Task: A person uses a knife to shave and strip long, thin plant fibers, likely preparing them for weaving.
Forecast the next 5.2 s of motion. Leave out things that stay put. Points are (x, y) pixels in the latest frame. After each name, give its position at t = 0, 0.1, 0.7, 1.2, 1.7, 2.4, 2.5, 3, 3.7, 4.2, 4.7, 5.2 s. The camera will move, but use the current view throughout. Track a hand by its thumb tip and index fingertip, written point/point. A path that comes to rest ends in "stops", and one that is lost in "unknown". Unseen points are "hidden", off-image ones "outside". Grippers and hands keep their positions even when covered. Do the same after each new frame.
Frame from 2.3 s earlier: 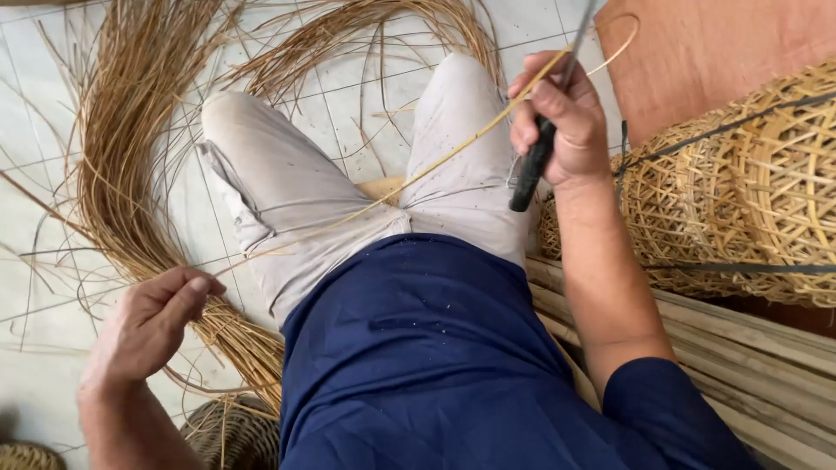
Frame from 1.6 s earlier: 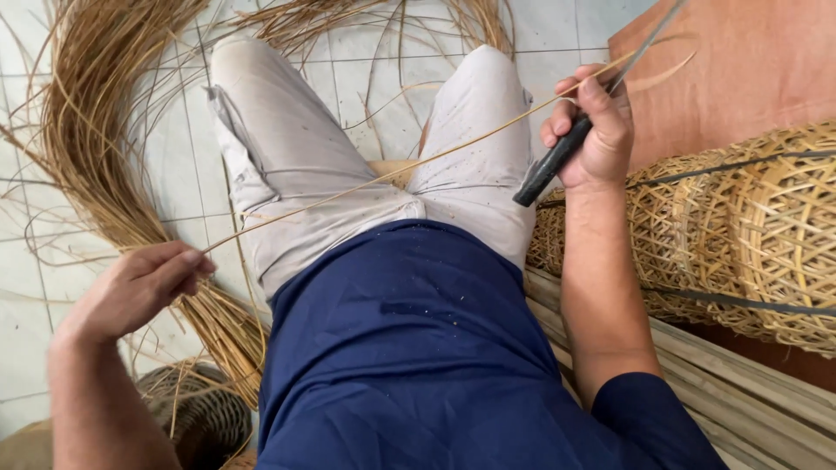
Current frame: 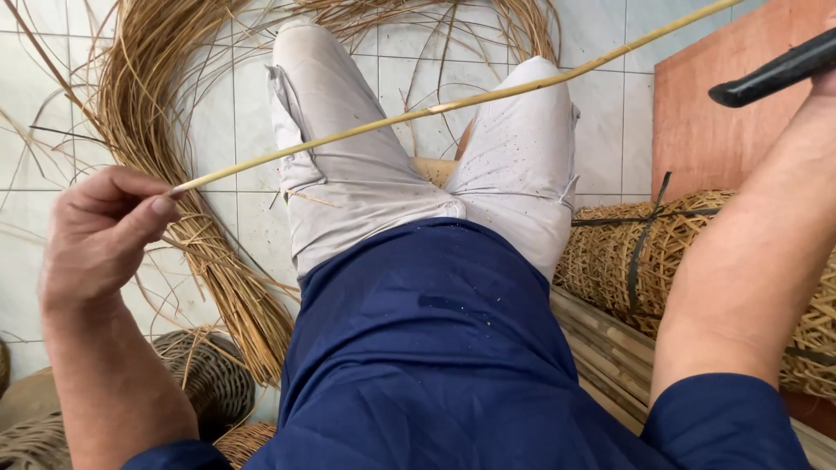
black-handled knife: hidden hidden (498, 178) (484, 199) (469, 181) (466, 189) (464, 188) (464, 187) (537, 163) (525, 143) (497, 187) (476, 187)
long thin rattan strip: (483, 98) (479, 101) (529, 141) (510, 132) (513, 132) (521, 142) (520, 138) (523, 143) (517, 140) (508, 145) (498, 148) (531, 151)
left hand: (170, 202)/(172, 196) (191, 199)/(193, 193) (451, 183)/(459, 172) (456, 184)/(462, 179) (468, 188)/(480, 188) (476, 191)/(477, 191) (476, 189)/(477, 190) (469, 193)/(470, 195) (425, 197)/(440, 195) (441, 199)/(437, 202) (451, 195)/(447, 196) (451, 197)/(446, 195)

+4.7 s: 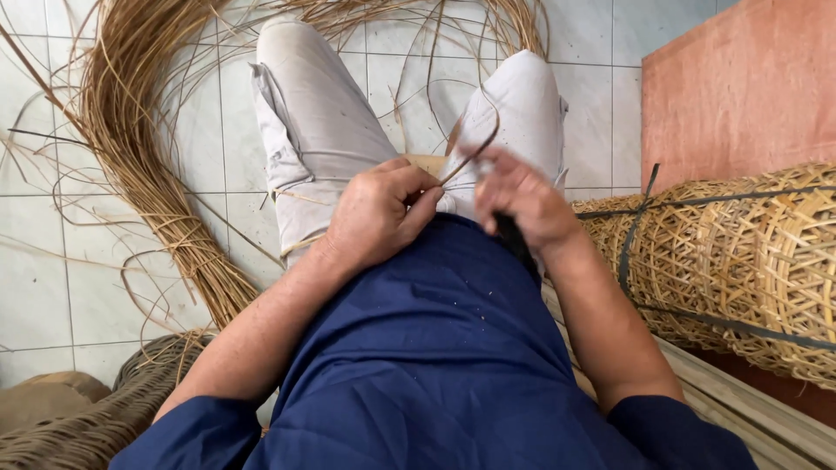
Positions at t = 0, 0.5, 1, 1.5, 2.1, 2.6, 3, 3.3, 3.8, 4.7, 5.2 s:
black-handled knife: (486, 183) (465, 183) (549, 121) (482, 188) (493, 186) (517, 164) (526, 159) (507, 170) (518, 158) (527, 146) (560, 131)
long thin rattan strip: (486, 144) (519, 145) (513, 140) (512, 164) (511, 137) (507, 129) (504, 131) (504, 132) (506, 131) (509, 137) (524, 142)
left hand: (439, 191)/(435, 193) (440, 194)/(435, 192) (424, 190)/(418, 195) (426, 193)/(421, 195) (432, 195)/(428, 196) (435, 201)/(438, 208) (436, 196)/(440, 201) (439, 197)/(442, 203) (438, 199)/(444, 207) (440, 205)/(426, 207) (417, 200)/(417, 200)
right hand: (482, 195)/(465, 154) (481, 197)/(462, 150) (533, 149)/(519, 115) (498, 195)/(478, 158) (495, 193)/(478, 147) (501, 190)/(483, 143) (511, 178)/(492, 124) (507, 183)/(478, 133) (508, 184)/(487, 128) (523, 158)/(506, 107) (564, 159)/(539, 108)

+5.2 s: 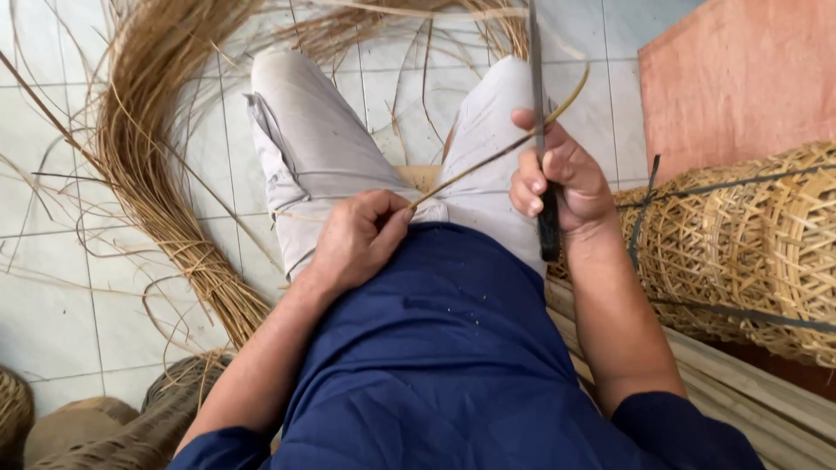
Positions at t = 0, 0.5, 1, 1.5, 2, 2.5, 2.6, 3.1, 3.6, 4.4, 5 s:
black-handled knife: (539, 136) (518, 163) (526, 154) (486, 189) (496, 172) (439, 207) (454, 193) (443, 201) (442, 199) (436, 202) (430, 195)
long thin rattan strip: (507, 149) (506, 154) (505, 146) (477, 164) (488, 139) (497, 139) (501, 130) (505, 139) (504, 133) (518, 147) (499, 121)
left hand: (407, 213)/(408, 213) (419, 214)/(421, 219) (421, 213)/(424, 219) (426, 207)/(416, 208) (424, 202)/(417, 207) (425, 200)/(428, 209) (428, 200)/(432, 207) (429, 206)/(438, 213) (442, 199)/(435, 212) (439, 200)/(442, 196) (437, 199)/(441, 188)
right hand: (545, 163)/(517, 115) (514, 181)/(492, 129) (517, 170)/(500, 116) (484, 207)/(462, 155) (491, 188)/(476, 129) (453, 225)/(431, 167) (458, 222)/(438, 161) (443, 224)/(429, 165) (436, 220)/(424, 164) (432, 222)/(417, 161) (431, 214)/(420, 157)

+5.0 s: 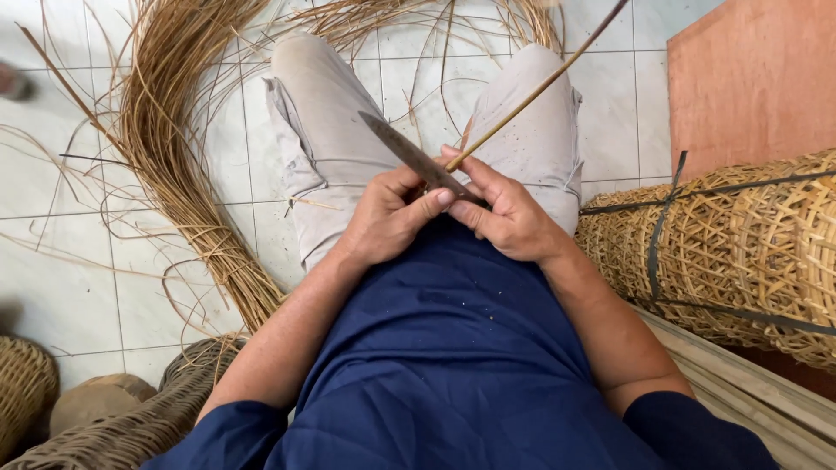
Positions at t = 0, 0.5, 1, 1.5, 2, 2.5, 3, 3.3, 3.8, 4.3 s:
black-handled knife: (448, 183) (476, 165) (527, 156) (497, 190) (578, 151) (560, 155) (567, 155) (531, 169) (583, 161) (670, 133)
long thin rattan strip: (522, 107) (517, 110) (519, 129) (526, 125) (541, 140) (550, 136) (550, 148) (553, 144) (546, 132) (531, 136)
left hand: (455, 187)/(459, 175) (443, 190)/(448, 179) (443, 190)/(443, 188) (449, 191)/(449, 188) (445, 196)/(452, 197) (451, 201)/(450, 199) (422, 229)/(419, 228) (465, 211)/(474, 174) (465, 194)/(468, 200) (450, 198)/(451, 203)
right hand: (448, 202)/(439, 144) (474, 184)/(461, 133) (520, 156)/(500, 113) (508, 197)/(487, 145) (572, 168)/(559, 114) (548, 177)/(533, 125) (569, 166)/(547, 132) (536, 184)/(515, 151) (540, 183)/(544, 141) (638, 127)/(633, 157)

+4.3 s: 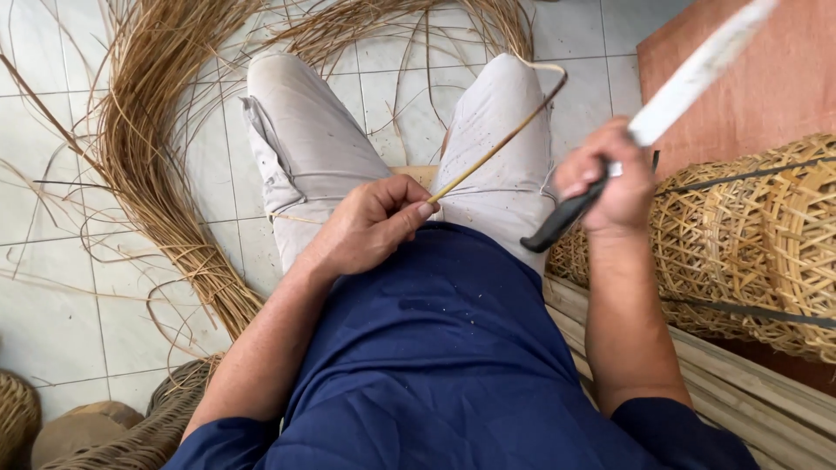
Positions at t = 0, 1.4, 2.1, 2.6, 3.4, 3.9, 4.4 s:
black-handled knife: (636, 136) (521, 147) (518, 151) (561, 120) (507, 157) (462, 197) (486, 171)
long thin rattan strip: (503, 144) (522, 112) (535, 107) (531, 117) (516, 100) (533, 118) (521, 100)
left hand: (428, 207)/(430, 212) (418, 203)/(414, 202) (420, 205)/(414, 206) (419, 206)/(415, 208) (418, 202)/(424, 207) stops
right hand: (605, 131)/(603, 160) (505, 172)/(489, 117) (508, 172)/(494, 122) (546, 138)/(534, 90) (494, 178)/(479, 120) (471, 211)/(449, 157) (478, 190)/(459, 139)

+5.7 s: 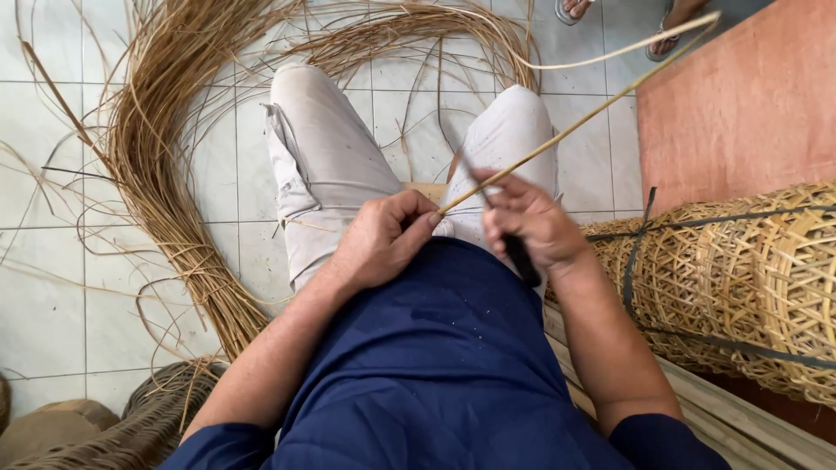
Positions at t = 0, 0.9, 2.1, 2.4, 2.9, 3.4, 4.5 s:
black-handled knife: (486, 202) (464, 211) (448, 214) (448, 212) (443, 216) (447, 212) (474, 215)
long thin rattan strip: (555, 140) (546, 134) (537, 130) (540, 130) (522, 137) (536, 143) (550, 147)
left hand: (433, 217)/(436, 219) (435, 218)/(444, 215) (449, 209)/(446, 217) (442, 210)/(440, 218) (446, 212)/(451, 208) (446, 217)/(433, 214) (437, 218)/(438, 216)
right hand: (491, 219)/(475, 172) (466, 224)/(454, 180) (445, 230)/(440, 173) (448, 227)/(447, 172) (437, 231)/(431, 169) (443, 227)/(434, 174) (449, 212)/(453, 206)

